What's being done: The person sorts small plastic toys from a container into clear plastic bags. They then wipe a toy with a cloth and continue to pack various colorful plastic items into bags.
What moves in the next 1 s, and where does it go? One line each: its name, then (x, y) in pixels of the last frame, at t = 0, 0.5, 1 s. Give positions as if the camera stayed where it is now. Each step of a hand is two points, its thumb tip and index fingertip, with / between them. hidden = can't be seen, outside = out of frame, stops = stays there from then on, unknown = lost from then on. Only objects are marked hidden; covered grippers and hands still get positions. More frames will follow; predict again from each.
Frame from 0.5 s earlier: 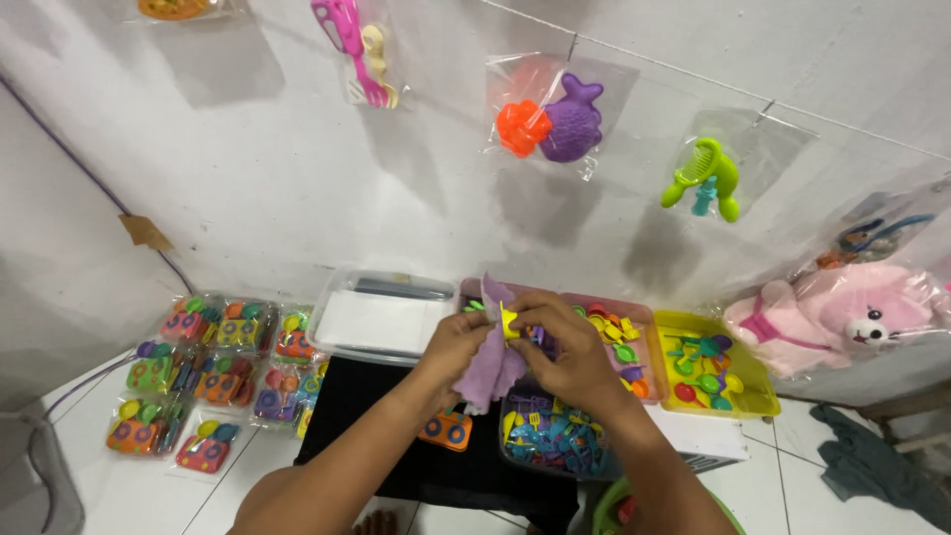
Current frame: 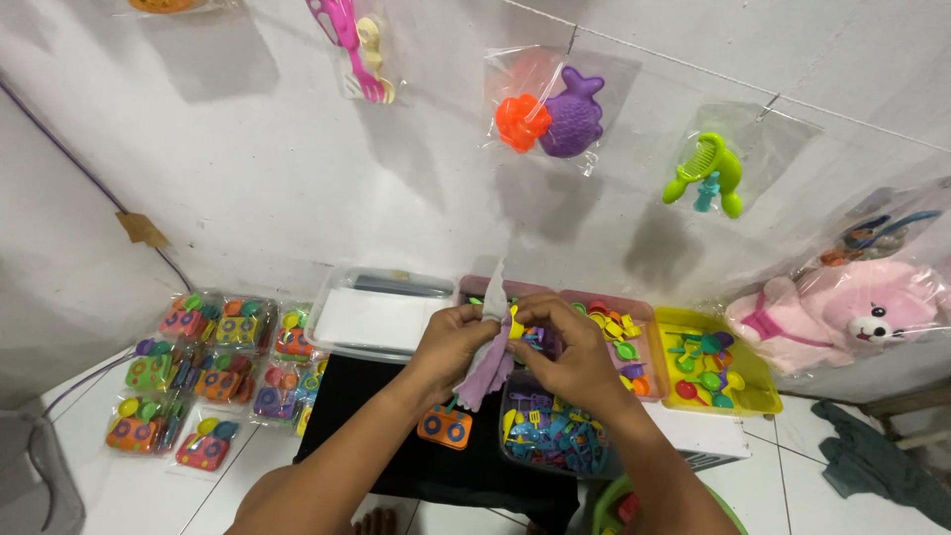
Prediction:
right hand: (508, 345)/(518, 324) (516, 333)/(530, 308) (500, 349)/(495, 310)

